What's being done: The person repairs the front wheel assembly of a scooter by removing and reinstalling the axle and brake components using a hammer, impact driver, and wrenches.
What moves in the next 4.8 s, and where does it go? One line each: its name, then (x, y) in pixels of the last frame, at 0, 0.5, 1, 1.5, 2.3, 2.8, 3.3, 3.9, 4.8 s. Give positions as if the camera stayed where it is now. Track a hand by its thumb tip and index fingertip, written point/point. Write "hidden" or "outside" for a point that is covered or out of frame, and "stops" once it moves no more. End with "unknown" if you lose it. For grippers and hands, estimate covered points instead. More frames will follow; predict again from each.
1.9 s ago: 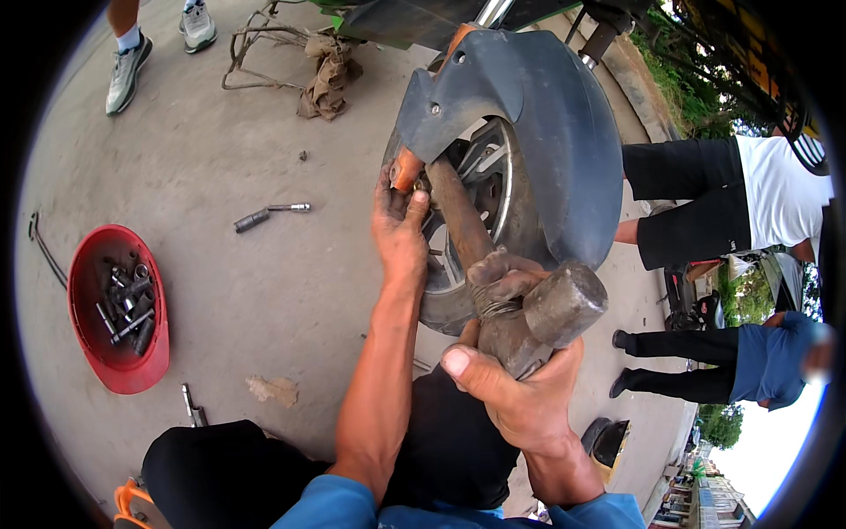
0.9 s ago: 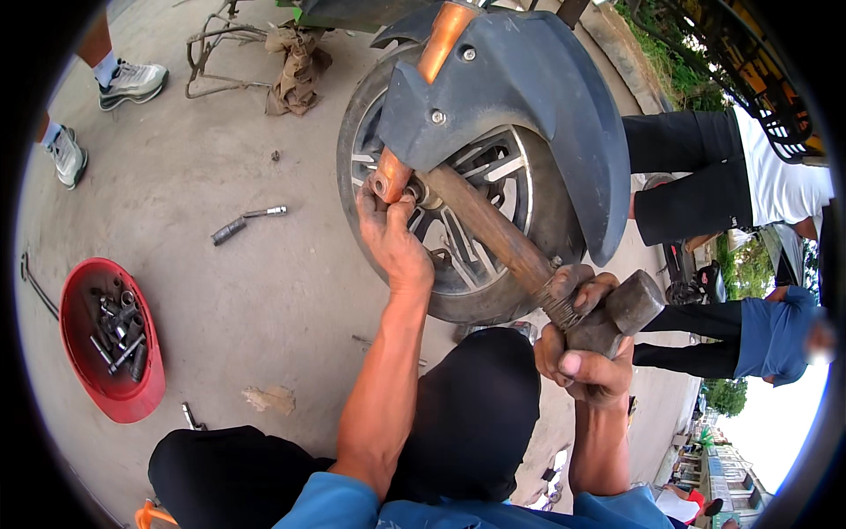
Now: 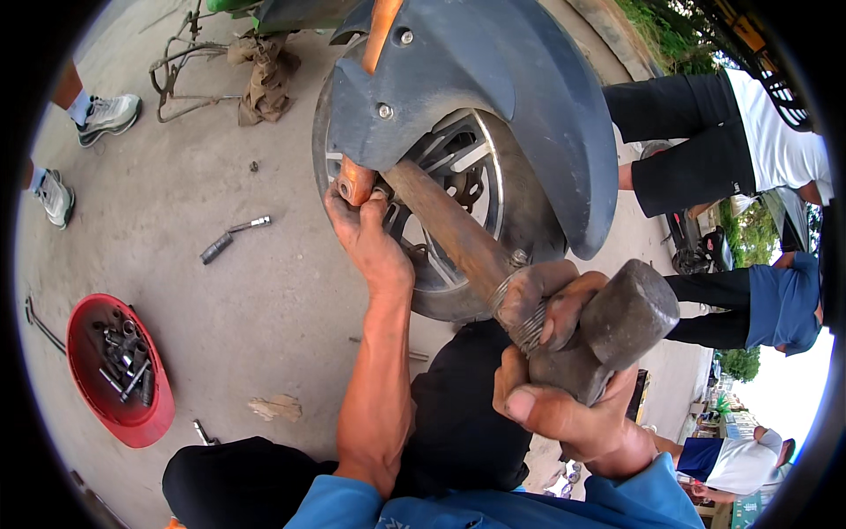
wooden-handled ball-peen hammer: (516, 294) (562, 294) (607, 303) (524, 347) (455, 306) (408, 323) stops
scooter front wheel with black tire: (436, 198) (436, 198) (436, 198) (436, 198) (436, 198) (434, 206) (476, 209) (428, 181) (417, 161)
orange front fork with gray fender: (456, 73) (460, 64) (463, 66) (463, 68) (454, 78) (457, 81) (482, 64) stops
small metal axle spacer: (379, 196) (385, 185) (385, 184) (376, 181) (360, 178) (364, 181) (385, 183) (385, 183) (405, 179)
left hand: (378, 197)/(357, 171) (374, 202)/(352, 168) (386, 195)/(348, 167) (359, 187)/(341, 159) (356, 186)/(337, 159) (365, 187)/(342, 161) (273, 170)/(266, 167) (282, 161)/(296, 151) (294, 173)/(272, 156)
right hand: (517, 403)/(549, 321) (573, 352)/(583, 271) (628, 372)/(627, 301) (573, 358)/(545, 330) (483, 277)/(492, 273) (506, 243)/(495, 223) (496, 253)/(537, 192) (530, 218)/(539, 171) (417, 198)/(430, 184)

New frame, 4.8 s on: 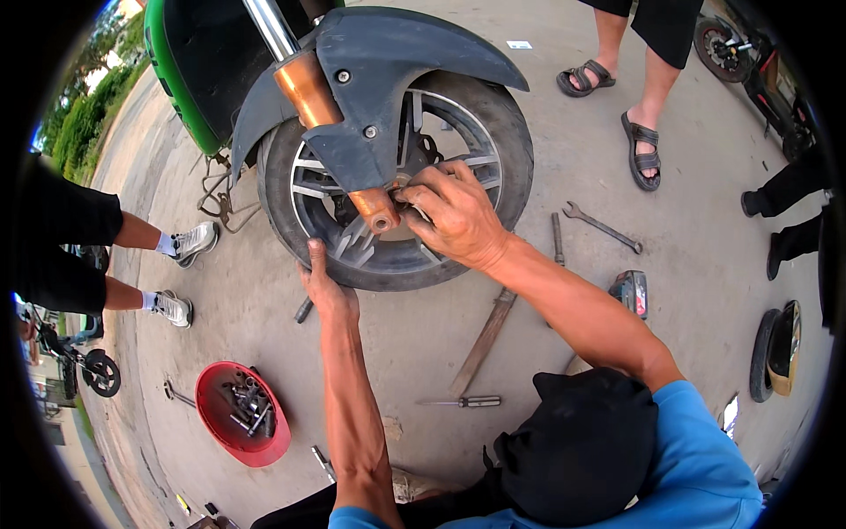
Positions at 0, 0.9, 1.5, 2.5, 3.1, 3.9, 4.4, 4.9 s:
wooden-handled ball-peen hammer: (492, 328) (492, 328) (492, 328) (487, 330) (567, 282) (584, 144) (566, 133) (535, 135)
scooter front wheel with black tire: (394, 183) (397, 177) (399, 191) (423, 185) stops
orange front fork with gray fender: (377, 73) (377, 73) (377, 73) (357, 75) (364, 71) stops
small metal axle spacer: (400, 201) (381, 192) (359, 219) (364, 222) (368, 216) (367, 220) (369, 220) (372, 225)
left hand: (314, 238)/(310, 228) (299, 243)/(313, 229) (365, 255)/(303, 259) (375, 225)/(349, 223) (385, 218)/(347, 219) (381, 220)/(353, 221) stops
right hand: (412, 214)/(407, 198) (406, 206)/(397, 195) (538, 166)/(554, 137) (491, 292)/(496, 265) (604, 258)/(607, 248) (619, 127)/(615, 133) (601, 112)/(597, 112) (577, 107)/(574, 106)

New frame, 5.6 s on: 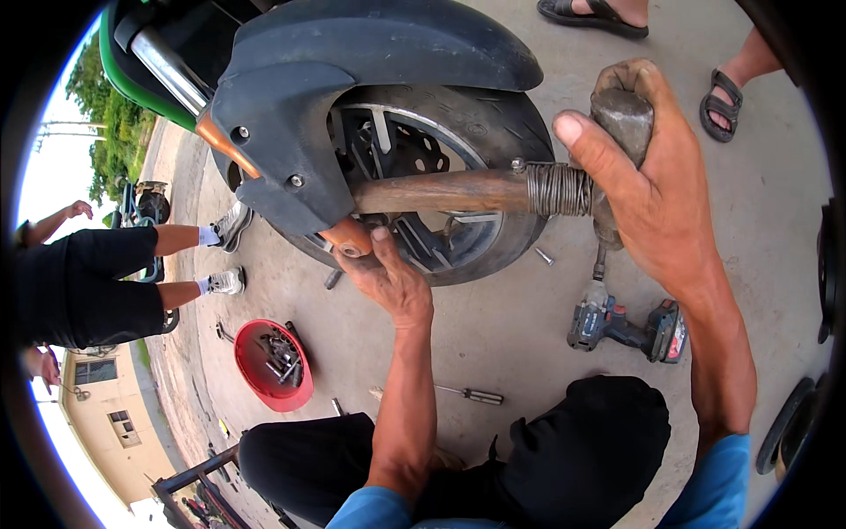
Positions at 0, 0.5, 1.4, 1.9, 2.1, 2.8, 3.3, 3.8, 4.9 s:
wooden-handled ball-peen hammer: (522, 189) (501, 239) (430, 297) (410, 341) (404, 350) (402, 356) (390, 363) (383, 360) (376, 374)
orange front fork with gray fender: (324, 73) (345, 88) (383, 91) (392, 91) (390, 90) (390, 87) (389, 83) (384, 85) (350, 113)
left hand: (375, 228)/(352, 222) (369, 233)/(355, 220) (378, 235)/(367, 217) (383, 236)/(377, 213) (385, 236)/(380, 213) (393, 224)/(387, 208) (385, 226)/(389, 217) (383, 228)/(386, 216) (368, 231)/(378, 215)
right hand: (565, 121)/(595, 103) (540, 220)/(605, 158) (447, 369)/(495, 263) (423, 415)/(436, 349) (414, 422)/(423, 362) (410, 430)/(418, 369) (393, 436)/(400, 379) (385, 437)/(395, 382) (380, 438)/(372, 378)

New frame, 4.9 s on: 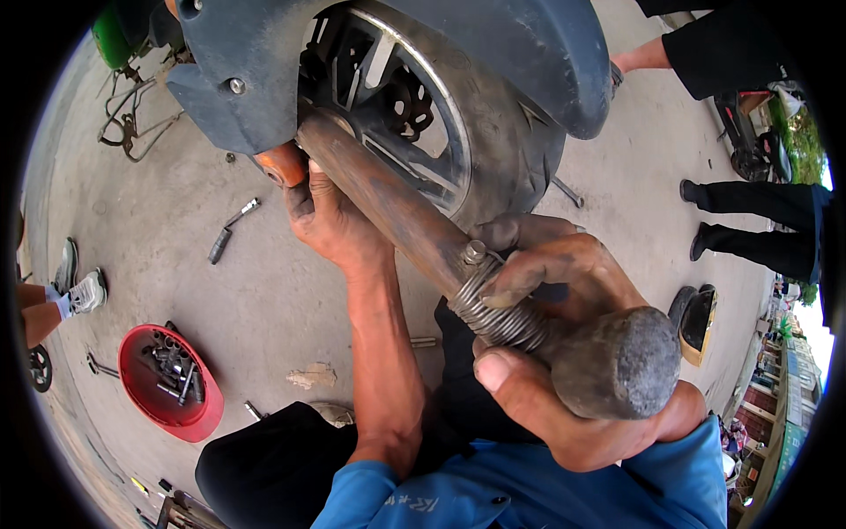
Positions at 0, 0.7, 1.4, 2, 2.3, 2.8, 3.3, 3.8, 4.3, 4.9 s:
wooden-handled ball-peen hammer: (478, 282) (475, 286) (460, 280) (453, 290) (447, 293) (445, 297) (468, 292) (470, 292) (484, 304) (559, 145)
orange front fork with gray fender: (317, 20) (298, 31) outside outside outside outside (369, 8) (372, 4) outside outside
small metal axle spacer: hidden hidden hidden hidden hidden (322, 147) (333, 144) (331, 144) (329, 146) (339, 138)
left hand: (312, 158)/(312, 144) (323, 170)/(334, 155) (319, 169)/(325, 162) (332, 165)/(325, 166) (333, 160)/(323, 157) (335, 161)/(327, 159) (333, 156)/(333, 158) (333, 151)/(317, 159) (330, 152)/(284, 155) (348, 141)/(297, 141)
right hand: (488, 366)/(503, 276) (490, 380)/(507, 282) (488, 386)/(511, 298) (471, 394)/(493, 310) (461, 396)/(489, 311) (442, 393)/(488, 308) (451, 402)/(515, 309) (465, 381)/(532, 289) (517, 329)/(529, 256) (628, 158)/(604, 142)

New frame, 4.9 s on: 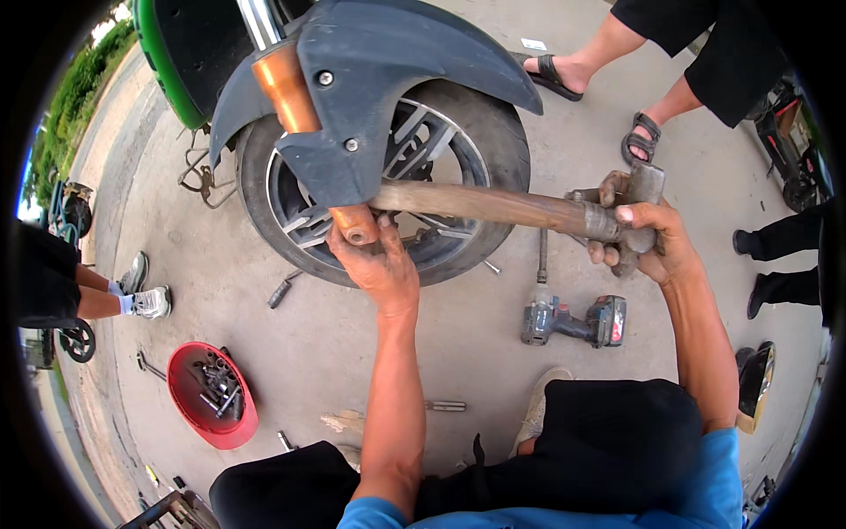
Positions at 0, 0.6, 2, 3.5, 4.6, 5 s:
wooden-handled ball-peen hammer: (542, 213) (525, 272) (529, 255) (529, 255) (535, 254) (486, 180)
scooter front wheel with black tire: (386, 183) (386, 183) (408, 213) (393, 257) (338, 271) (327, 294)
orange front fork with gray fender: (377, 73) (417, 68) (389, 93) (372, 108) stops
small metal axle spacer: (379, 214) (367, 212) (342, 221) (321, 230) stops
left hand: (382, 217)/(340, 215) (362, 224)/(321, 222) (339, 235)/(311, 227) (339, 274)/(363, 242) (348, 287)/(366, 260) (355, 284)/(372, 266)
right hand: (627, 215)/(609, 204) (517, 280)/(521, 244) (442, 278)/(468, 226) (492, 238)/(450, 231) (510, 287)/(521, 257) (458, 213)/(462, 215)

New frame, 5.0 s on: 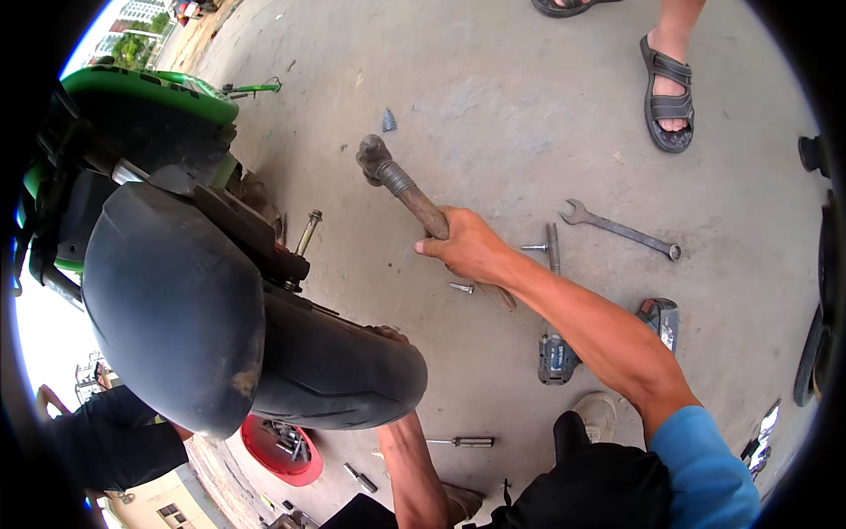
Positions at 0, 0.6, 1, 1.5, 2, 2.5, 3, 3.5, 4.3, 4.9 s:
wooden-handled ball-peen hammer: (426, 214) (386, 231) (459, 294) (461, 307) (490, 309) (474, 347) (494, 346) stops
scooter front wheel with black tire: (330, 364) (360, 377) (410, 349) (363, 322) (355, 280) (358, 268) (341, 283) (373, 219) (374, 288) (283, 354)
orange front fork with gray fender: (178, 298) (178, 298) (178, 298) (178, 298) (178, 298) (178, 298) (178, 298) (178, 298) (236, 191) (157, 324)
left hand: (346, 354)/(357, 332) (338, 363)/(350, 343) (328, 371)/(346, 332) (327, 374)/(347, 331) (327, 371)/(348, 323) (325, 359)/(359, 340) (279, 388)/(274, 369) (324, 372)/(310, 361) (324, 328)/(328, 311) (293, 451)/(283, 425)
right hand: (424, 251)/(436, 244) (400, 282)/(407, 269) (396, 298)/(400, 287) (386, 304)/(382, 293) (416, 297)/(409, 278) (477, 374)/(479, 328) (348, 403)/(356, 268) (505, 372)/(491, 332) (403, 453)/(387, 360) (366, 457)/(327, 434)

